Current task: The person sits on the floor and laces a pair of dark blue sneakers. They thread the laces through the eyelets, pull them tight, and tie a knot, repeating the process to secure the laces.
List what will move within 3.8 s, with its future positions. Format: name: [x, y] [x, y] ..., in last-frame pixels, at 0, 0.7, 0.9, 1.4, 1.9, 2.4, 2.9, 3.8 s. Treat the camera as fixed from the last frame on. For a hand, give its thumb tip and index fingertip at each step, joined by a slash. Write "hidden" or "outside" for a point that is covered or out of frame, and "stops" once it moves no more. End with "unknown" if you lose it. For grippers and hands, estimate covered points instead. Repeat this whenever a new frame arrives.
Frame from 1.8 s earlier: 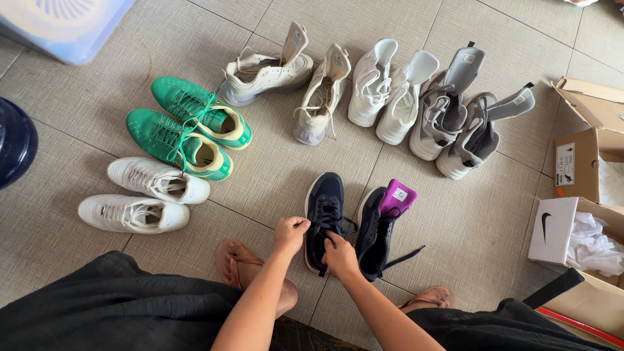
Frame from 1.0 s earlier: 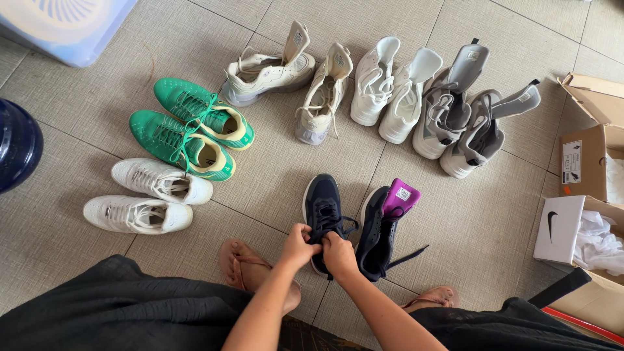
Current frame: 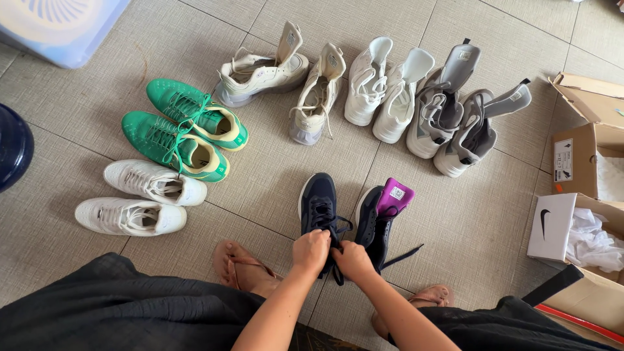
dark blue laced sneaker: [320, 220] [315, 224] [316, 224] [351, 208] [408, 222] [417, 238] [389, 249] outside
left hand: [328, 238]/[325, 241] [290, 305]/[290, 302] [287, 310]/[287, 303] [348, 251]/[336, 242] [397, 292]/[386, 273] [400, 305]/[402, 305] [385, 280]/[386, 280] outside
right hand: [334, 251]/[341, 250] [334, 242]/[340, 247] [334, 243]/[341, 245] [366, 253]/[368, 239] [409, 277]/[412, 263] [427, 291]/[431, 277] [387, 314]/[389, 293] outside/[603, 319]

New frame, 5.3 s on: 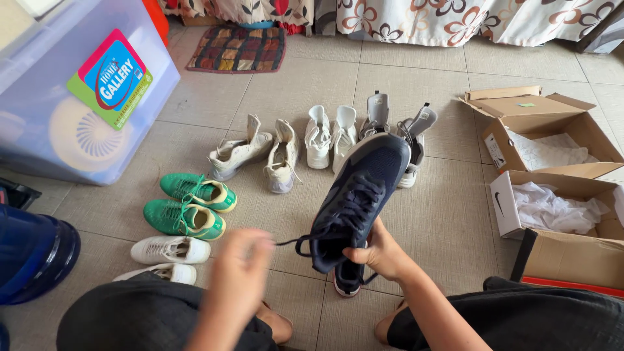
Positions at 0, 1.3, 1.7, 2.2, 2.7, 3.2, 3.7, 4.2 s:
dark blue laced sneaker: [358, 203] [349, 201] [336, 203] [346, 204] [343, 220] [350, 234] [347, 224] [347, 218]
left hand: [268, 242]/[265, 235] [317, 235]/[323, 238] [319, 244]/[314, 238] [328, 252]/[322, 232] [333, 256]/[333, 251] [338, 262]/[341, 263] [321, 260]/[324, 254] [320, 261]/[321, 255]
right hand: [345, 253]/[353, 205] [327, 264]/[335, 218] [373, 219]/[371, 219] [366, 228]/[373, 229] [368, 227]/[368, 208] [379, 219]/[385, 218] [379, 243]/[378, 237] [378, 230]/[384, 229]

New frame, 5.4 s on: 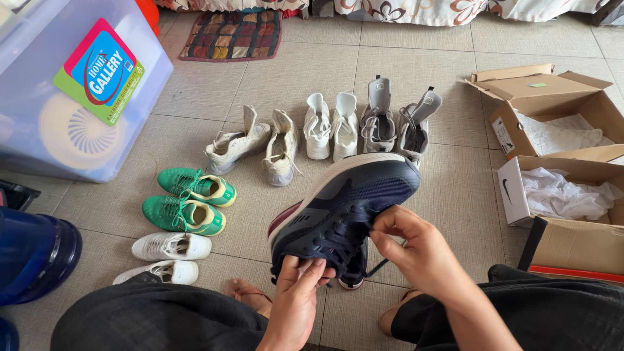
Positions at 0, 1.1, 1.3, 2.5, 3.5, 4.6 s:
dark blue laced sneaker: [341, 214] [333, 211] [329, 209] [329, 229] [332, 216] [324, 225]
left hand: [317, 261]/[320, 248] [313, 262]/[312, 252] [312, 261]/[310, 249] [325, 262]/[331, 260] [314, 261]/[318, 251] [321, 266]/[325, 256]
right hand: [373, 237]/[377, 237] [368, 227]/[374, 225] [353, 237]/[355, 227] [358, 221]/[357, 211] [360, 231]/[362, 229] [342, 245]/[344, 236]

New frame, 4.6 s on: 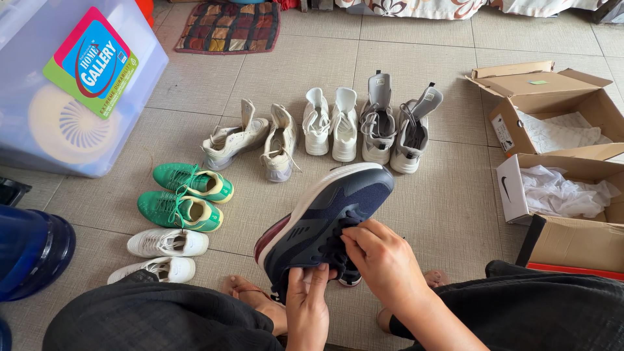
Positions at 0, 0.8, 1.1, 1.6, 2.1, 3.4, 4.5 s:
dark blue laced sneaker: [325, 222] [327, 225] [318, 220] [308, 237] [330, 224] [330, 222] [326, 213]
left hand: [322, 264]/[326, 254] [317, 262]/[324, 256] [313, 261]/[322, 257] [324, 269]/[324, 262] [315, 258]/[328, 255] [323, 269]/[328, 258] [304, 264]/[306, 249]
right hand: [344, 243]/[346, 234] [350, 241]/[354, 236] [344, 244]/[349, 235] [344, 241]/[348, 235] [341, 254]/[346, 247] [348, 235]/[346, 233] [347, 245]/[343, 231]

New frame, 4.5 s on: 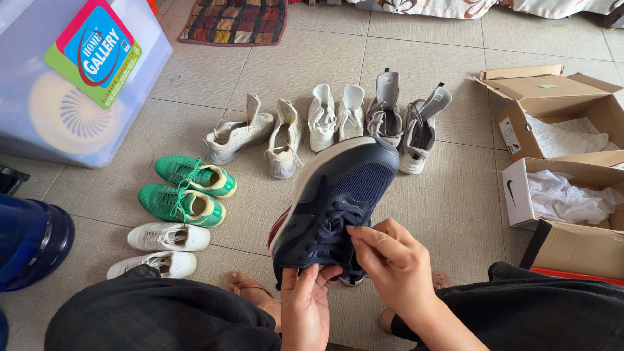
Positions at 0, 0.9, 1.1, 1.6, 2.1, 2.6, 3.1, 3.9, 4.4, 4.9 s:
dark blue laced sneaker: [334, 210] [335, 219] [335, 211] [342, 215] [341, 209] [334, 209] [341, 225] [321, 211] [337, 213] [337, 224]
left hand: [311, 261]/[313, 246] [316, 266]/[314, 249] [317, 264]/[318, 250] [328, 266]/[331, 253] [319, 261]/[323, 247] [315, 262]/[319, 250] [329, 265]/[334, 260] [309, 253]/[316, 246] [329, 237]/[324, 229] [332, 241]/[327, 235]
right hand: [357, 244]/[354, 229] [347, 257]/[351, 253] [377, 231]/[377, 227] [358, 244]/[364, 234] [369, 237]/[372, 233] [363, 247]/[363, 227] [372, 249]/[372, 244] [341, 255]/[342, 238] [357, 256]/[366, 243] [361, 258]/[360, 250]

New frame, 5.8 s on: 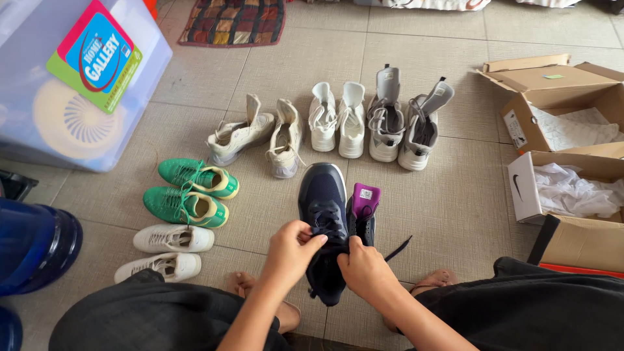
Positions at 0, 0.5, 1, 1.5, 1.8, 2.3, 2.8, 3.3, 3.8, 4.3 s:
dark blue laced sneaker: [325, 228] [308, 220] [308, 213] [305, 215] [305, 221] [301, 211] [303, 216] [302, 216] [301, 218] [306, 214]
left hand: [325, 240]/[312, 235] [297, 224]/[297, 227] [305, 211]/[302, 208] [300, 215]/[300, 212] [295, 222]/[295, 212] [298, 214]/[295, 215] [296, 218]/[294, 221] [299, 220]/[297, 221] [296, 233]/[287, 225] [295, 226]/[288, 230]
right hand: [343, 252]/[354, 254] [323, 233]/[329, 234] [321, 210]/[322, 209] [308, 212]/[313, 214] [314, 217]/[317, 215] [311, 211]/[311, 209] [311, 219]/[312, 218] [309, 218]/[312, 216] [311, 226]/[320, 219] [320, 222]/[330, 221]

